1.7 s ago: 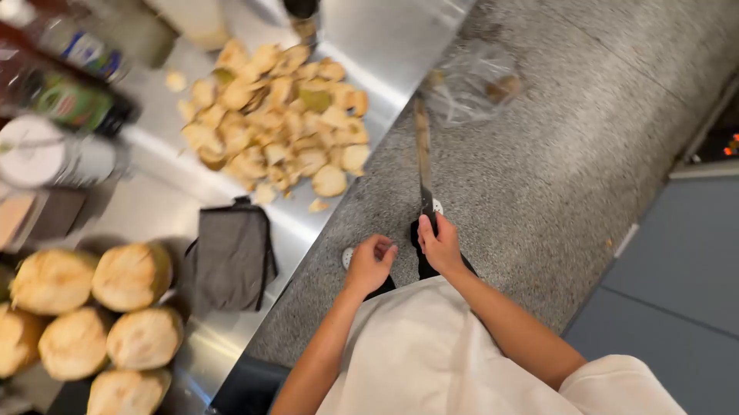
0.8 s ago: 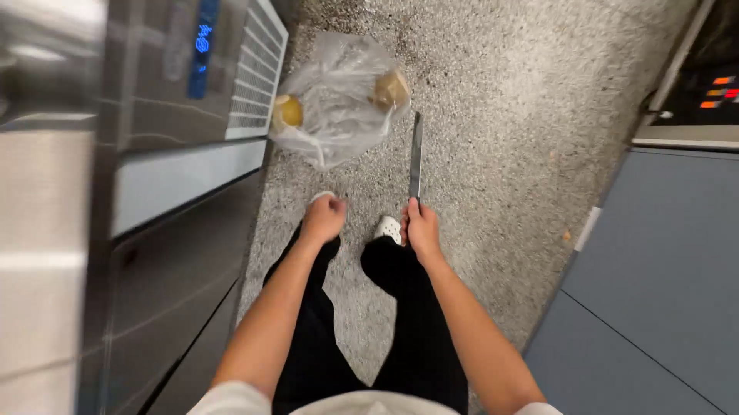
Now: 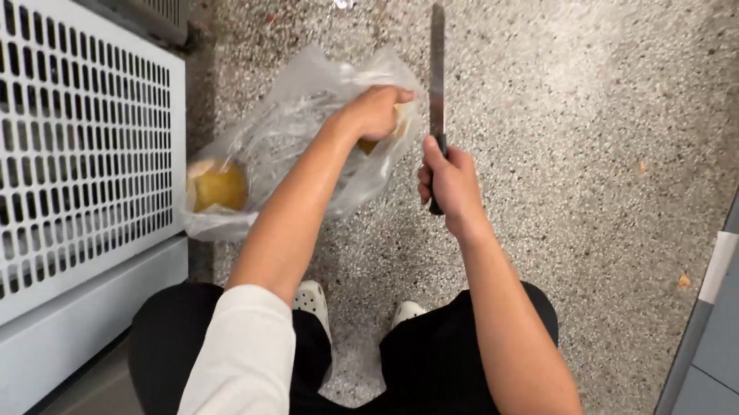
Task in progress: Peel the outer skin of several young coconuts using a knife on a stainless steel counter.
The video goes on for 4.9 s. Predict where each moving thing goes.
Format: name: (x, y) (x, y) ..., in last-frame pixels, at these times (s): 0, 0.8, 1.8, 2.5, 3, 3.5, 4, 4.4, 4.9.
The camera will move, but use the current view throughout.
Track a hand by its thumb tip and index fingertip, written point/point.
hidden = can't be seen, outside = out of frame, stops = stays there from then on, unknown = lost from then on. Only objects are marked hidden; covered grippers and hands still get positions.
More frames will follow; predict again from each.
long knife with black handle: (436, 110) (425, 100) (416, 222) outside outside outside outside outside outside
yellow-green young coconut: (383, 124) (380, 135) (301, 204) (244, 330) (173, 346) (113, 337) (118, 324) (135, 285) (138, 279)
clear plastic bag: (298, 144) (293, 153) outside stops
left hand: (390, 113)/(415, 89) (398, 171)/(376, 108) (271, 233)/(248, 240) outside outside outside outside outside outside
right hand: (432, 133)/(431, 159) (417, 125)/(417, 152) (407, 259)/(404, 279) outside outside outside outside outside outside

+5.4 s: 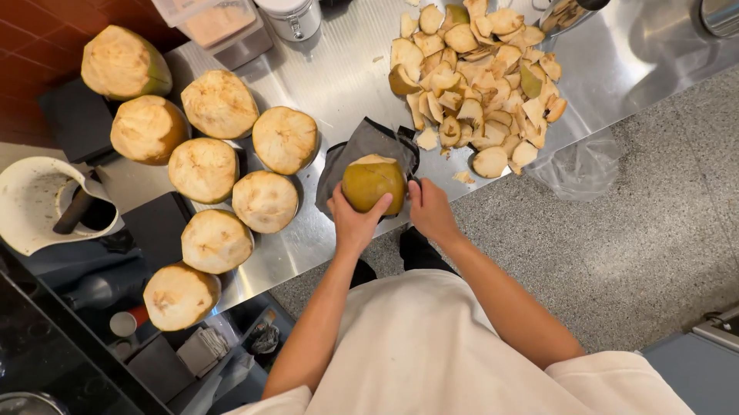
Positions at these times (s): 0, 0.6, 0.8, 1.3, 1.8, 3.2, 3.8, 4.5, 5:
long knife with black handle: (408, 167) (394, 157) (391, 159) (385, 169) (376, 169) (368, 165) (391, 170) (366, 157) (391, 165)
yellow-green young coconut: (373, 186) (365, 186) (362, 185) (361, 180) (362, 179) (358, 179) (358, 173) (355, 172) (369, 181)
left hand: (386, 197)/(340, 181) (387, 197)/(327, 182) (360, 173)/(331, 177) (329, 160)/(332, 166) (331, 160)/(333, 170) (337, 165)/(329, 171) (350, 156)/(329, 164) (344, 162)/(331, 168) (361, 159)/(341, 163)
right hand: (411, 183)/(415, 193) (411, 190)/(408, 202) (415, 197)/(417, 207) (413, 201)/(419, 212) (404, 199)/(417, 209) (396, 183)/(410, 193) (399, 183)/(410, 188) (397, 178)/(411, 183) (412, 196)/(425, 202)

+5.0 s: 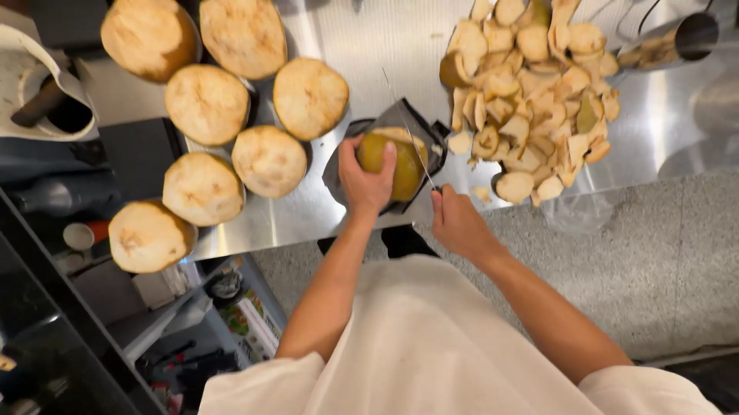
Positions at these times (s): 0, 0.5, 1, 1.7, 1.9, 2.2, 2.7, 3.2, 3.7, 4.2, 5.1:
long knife with black handle: (418, 152) (423, 156) (442, 166) (411, 134) (428, 149) (420, 137) (425, 136) (435, 138) (414, 129) (423, 124) (416, 114)
yellow-green young coconut: (390, 165) (392, 160) (402, 150) (393, 145) (402, 139) (400, 140) (402, 145) (401, 155) (383, 128) (403, 134) (399, 122)
left hand: (389, 138)/(364, 134) (395, 134)/(366, 129) (400, 133)/(375, 124) (389, 127)/(358, 121) (401, 137)/(365, 122) (405, 139)/(367, 123) (410, 138)/(370, 120) (422, 143)/(374, 123) (394, 116)/(355, 104) (416, 141)/(374, 118) (407, 112)/(366, 102)
right hand: (432, 195)/(442, 204) (428, 177)/(435, 188) (448, 199)/(455, 212) (429, 173)/(440, 184) (435, 186)/(444, 200) (431, 178)/(441, 193) (428, 196)/(440, 205) (439, 196)/(447, 198) (425, 172)/(436, 171) (434, 178)/(449, 172) (429, 158)/(439, 152)

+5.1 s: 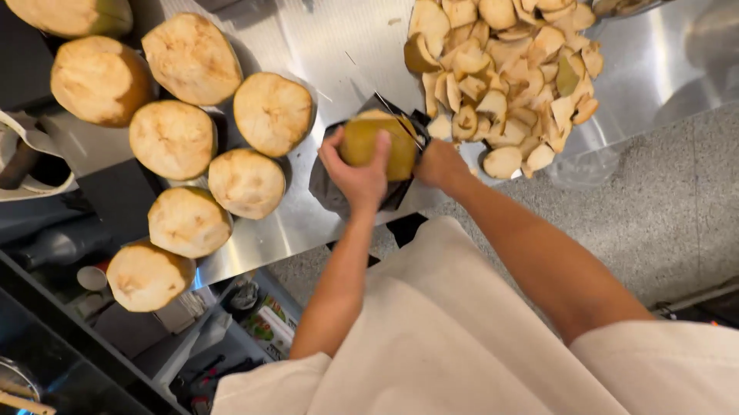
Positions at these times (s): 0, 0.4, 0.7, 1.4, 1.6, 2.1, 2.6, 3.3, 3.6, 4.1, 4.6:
long knife with black handle: (398, 124) (390, 118) (389, 125) (442, 100) (461, 92) (516, 116) (651, 129) (466, 155) (391, 139) (375, 145) (374, 137)
yellow-green young coconut: (379, 146) (386, 160) (372, 165) (379, 184) (382, 190) (375, 184) (341, 172) (368, 185) (369, 180) (364, 165) (362, 168)
left hand: (384, 136)/(344, 132) (403, 163)/(357, 148) (365, 176)/(332, 162) (407, 198)/(340, 173) (409, 204)/(344, 175) (399, 196)/(336, 170) (333, 197)/(296, 161) (384, 198)/(332, 160) (388, 196)/(332, 151) (386, 187)/(325, 146) (385, 193)/(328, 148)
right hand: (418, 166)/(428, 158) (419, 169)/(430, 159) (425, 164)/(435, 161) (408, 143)/(420, 154) (425, 141)/(425, 152) (448, 153)/(449, 162) (560, 147)/(556, 158) (458, 177)/(464, 194) (410, 190)/(416, 193) (400, 190)/(407, 195) (400, 191)/(408, 201)

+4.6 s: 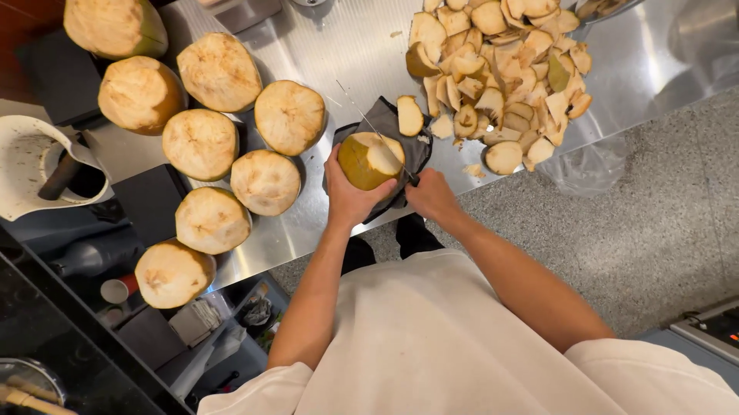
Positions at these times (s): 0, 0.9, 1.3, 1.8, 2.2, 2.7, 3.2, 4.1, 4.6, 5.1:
long knife with black handle: (381, 137) (377, 140) (376, 134) (382, 130) (378, 133) (390, 138) (393, 140) (434, 140) (407, 77) (431, 95)
yellow-green young coconut: (371, 161) (361, 162) (361, 156) (369, 153) (357, 149) (367, 150) (367, 152) (361, 164) (351, 171) (384, 127)
dark gray folded cloth: (379, 159) (379, 159) (379, 159) (379, 159) (379, 159) (379, 159) (379, 159) (379, 159) (379, 159) (387, 140)
oval slice of coconut husk: (409, 115) (409, 115) (409, 115) (409, 115) (409, 115) (409, 115) (409, 115) (409, 115) (409, 115) (414, 99)
left hand: (392, 183)/(339, 145) (383, 181)/(331, 146) (383, 171)/(329, 139) (394, 163)/(336, 135) (372, 153)/(330, 138) (384, 166)/(330, 141) (391, 164)/(334, 136) (378, 182)/(328, 148) (341, 181)/(340, 162) (387, 135)/(362, 113)
right hand: (407, 185)/(415, 195) (405, 187)/(417, 186) (401, 180)/(409, 176) (404, 177)/(412, 169) (398, 175)/(412, 167) (398, 177)/(403, 168) (394, 178)/(402, 169) (432, 189)/(436, 197) (404, 127)/(416, 117) (419, 131)/(432, 115)

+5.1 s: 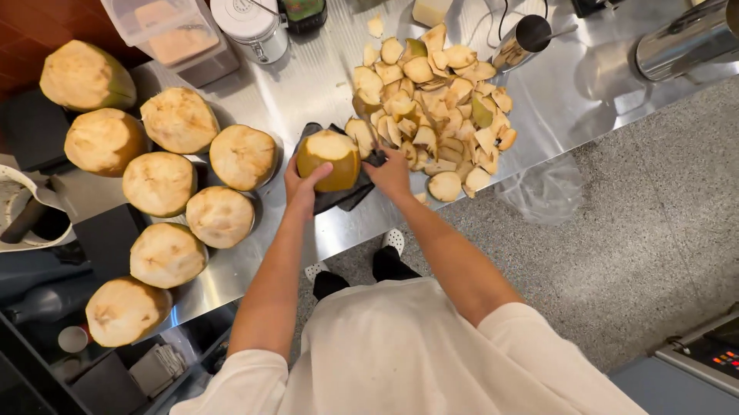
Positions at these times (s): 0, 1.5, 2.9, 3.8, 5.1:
long knife with black handle: (369, 133) (351, 138) (347, 176) (337, 159) (318, 147)
yellow-green young coconut: (328, 160) (310, 182) (315, 172) (310, 166) (301, 163)
dark gray folded cloth: (341, 175) (320, 162) stops
oval slice of coconut husk: (359, 137) (360, 122) stops
left hand: (329, 167)/(309, 150) (344, 202)/(272, 164) (338, 190)/(281, 160) (337, 184)/(283, 152) (324, 170)/(275, 156)
right hand: (362, 164)/(373, 149) (342, 169)/(350, 190) (364, 199)/(376, 197) (369, 200)/(380, 195) (355, 182)/(365, 171)

